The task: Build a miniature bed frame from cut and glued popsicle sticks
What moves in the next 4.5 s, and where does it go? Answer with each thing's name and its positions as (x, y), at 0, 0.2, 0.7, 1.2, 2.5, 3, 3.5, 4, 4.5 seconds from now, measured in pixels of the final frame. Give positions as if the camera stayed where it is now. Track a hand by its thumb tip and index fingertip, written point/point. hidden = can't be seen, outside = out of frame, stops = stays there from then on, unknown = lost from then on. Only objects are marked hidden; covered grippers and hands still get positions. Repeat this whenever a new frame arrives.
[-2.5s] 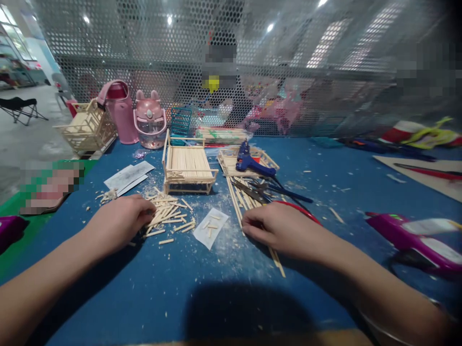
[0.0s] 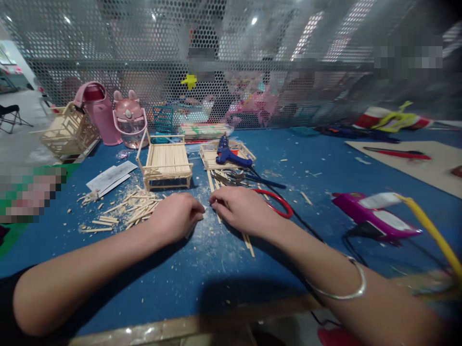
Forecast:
short wooden stick piece: hidden hidden hidden (142, 188) (164, 188) (158, 168) (160, 169) (158, 169) (170, 168)
small white paper packet: (201, 210) (196, 215) (188, 219) stops
left hand: (201, 213)/(204, 214) (191, 207)/(196, 203) (156, 208)/(156, 216) (149, 190)/(145, 190) (159, 197)/(159, 189) (165, 177)/(140, 137) (170, 172)/(141, 136) stops
right hand: (218, 203)/(212, 207) (216, 202)/(211, 207) (203, 203)/(199, 209) (195, 200)/(196, 207) (194, 181)/(186, 177) (178, 173)/(172, 174) (175, 172)/(174, 176) (184, 169)/(177, 160) (171, 172)/(172, 173)

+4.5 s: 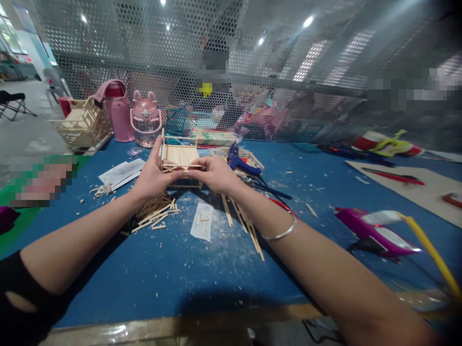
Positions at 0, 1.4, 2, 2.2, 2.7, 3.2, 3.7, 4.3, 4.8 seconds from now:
short wooden stick piece: (186, 168) (201, 173) (197, 178) (189, 181) (194, 177) (192, 177) (189, 181) (191, 187) (193, 189)
left hand: (186, 171)/(161, 135) (192, 188)/(193, 185) (195, 186)/(196, 188) (189, 183)/(191, 181) (191, 182)/(189, 183) (190, 184)/(187, 176) (190, 186)/(191, 183) (189, 193)/(189, 200) (195, 186)/(196, 197)
right hand: (187, 173)/(187, 174) (198, 182)/(200, 185) (198, 180)/(198, 178) (207, 163)/(206, 158) (195, 181)/(194, 178) (193, 179)/(193, 180) (204, 174)/(204, 165) (267, 203)/(270, 202) (255, 205)/(263, 208)

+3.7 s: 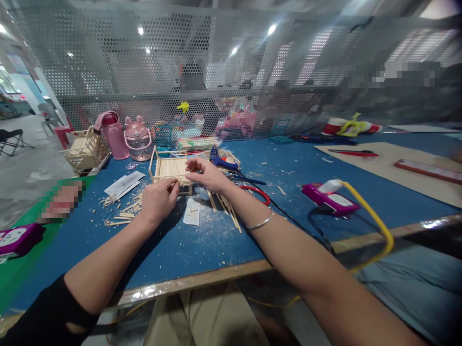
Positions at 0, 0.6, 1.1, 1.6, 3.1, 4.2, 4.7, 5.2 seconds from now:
blue-handled cutting pliers: (241, 179) (241, 179) (233, 178) (236, 158) (208, 169) (214, 168) (205, 159) (192, 176)
short wooden stick piece: (178, 182) (179, 186) (178, 185) (181, 182) (185, 188) (189, 187) (194, 194) (169, 177)
left hand: (178, 185)/(179, 183) (178, 190)/(179, 196) (179, 182)/(182, 191) (184, 184)/(186, 188) (187, 185)/(189, 188) (191, 189)/(193, 199) (201, 195)/(200, 210) (170, 177)/(173, 187)
right hand: (186, 174)/(187, 167) (244, 190)/(246, 189) (234, 193)/(240, 195) (237, 159)/(238, 163) (185, 189)/(193, 188) (191, 181)/(196, 181) (194, 198)/(186, 170) (205, 199)/(183, 171)

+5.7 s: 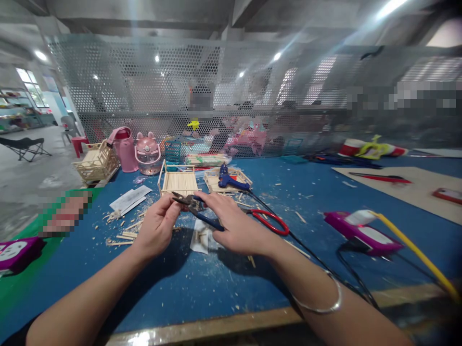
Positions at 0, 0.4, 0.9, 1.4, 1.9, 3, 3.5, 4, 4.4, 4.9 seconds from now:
blue-handled cutting pliers: (198, 207) (197, 208) (196, 206) (194, 206) (191, 209) (185, 207) (183, 209) (190, 207) (217, 182) (226, 182)
short wooden stick piece: (176, 200) (176, 200) (176, 201) (177, 198) (175, 197) (174, 196) (173, 197) (170, 197) (176, 200) (183, 206)
left hand: (180, 202)/(187, 209) (183, 203)/(191, 208) (182, 204)/(188, 211) (181, 203)/(184, 217) (181, 201)/(190, 202) (176, 192)/(176, 203) (177, 192)/(169, 207) (175, 192)/(165, 206) (179, 197)/(176, 210) (187, 205)/(186, 214)
right hand: (213, 230)/(193, 194) (215, 230)/(193, 196) (215, 223)/(198, 194) (209, 228)/(187, 204) (208, 231)/(183, 215) (202, 248)/(195, 234) (200, 256)/(179, 232) (203, 254)/(180, 225) (227, 223)/(201, 185) (232, 200)/(222, 181)

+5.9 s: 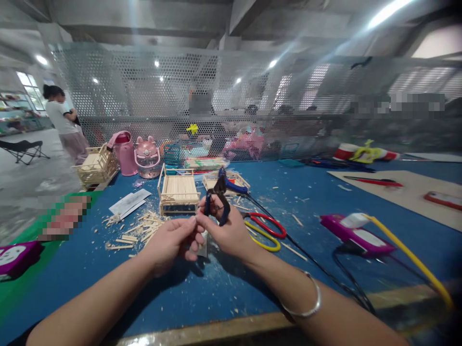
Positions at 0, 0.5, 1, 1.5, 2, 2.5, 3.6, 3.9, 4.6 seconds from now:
blue-handled cutting pliers: (218, 197) (222, 185) (210, 223) (250, 235) stops
scissors with red and yellow handles: (249, 220) (249, 220) (249, 220) (245, 219) (256, 210) (200, 202) (217, 224) (215, 225) (228, 214)
short wooden stick piece: (196, 218) (193, 214) (191, 215) (190, 217) (190, 214) (181, 206) (182, 222) (181, 221) (188, 213)
left hand: (201, 216)/(204, 231) (198, 216)/(197, 219) (198, 215)/(196, 221) (196, 217)/(193, 225) (195, 213)/(193, 222) (184, 206)/(186, 212) (183, 221)/(189, 218) (183, 221)/(189, 219) (186, 218)/(191, 218)
right hand: (197, 213)/(200, 207) (215, 200)/(213, 187) (210, 235)/(214, 225) (254, 226)/(249, 220) (274, 217)/(263, 205) (191, 226)/(192, 204) (192, 251)/(193, 215) (192, 246)/(191, 216) (199, 223)/(200, 215)

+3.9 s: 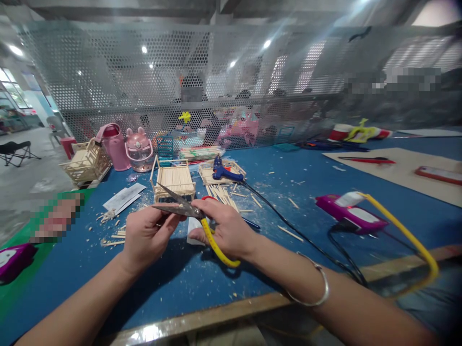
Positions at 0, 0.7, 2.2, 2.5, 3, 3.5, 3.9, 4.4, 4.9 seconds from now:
scissors with red and yellow handles: (201, 214) (211, 200) (216, 198) (223, 200) (203, 205) (196, 213) stops
short wooden stick piece: (175, 212) (182, 203) (192, 214) (193, 215) (179, 204) (173, 212) (175, 218) (176, 216) (176, 208)
left hand: (177, 212)/(183, 210) (181, 209)/(186, 209) (196, 219)/(187, 203) (196, 209)/(200, 225) (182, 202)/(183, 210) (179, 206)/(186, 211) (179, 214)/(189, 220) (179, 215)/(191, 218) (180, 210)/(188, 219)
right hand: (188, 237)/(186, 207) (194, 213)/(195, 205) (192, 214)/(197, 198) (196, 213)/(201, 194) (187, 231)/(189, 199) (183, 247)/(184, 207) (183, 239)/(184, 215) (187, 239)/(185, 217) (187, 233)/(184, 219)

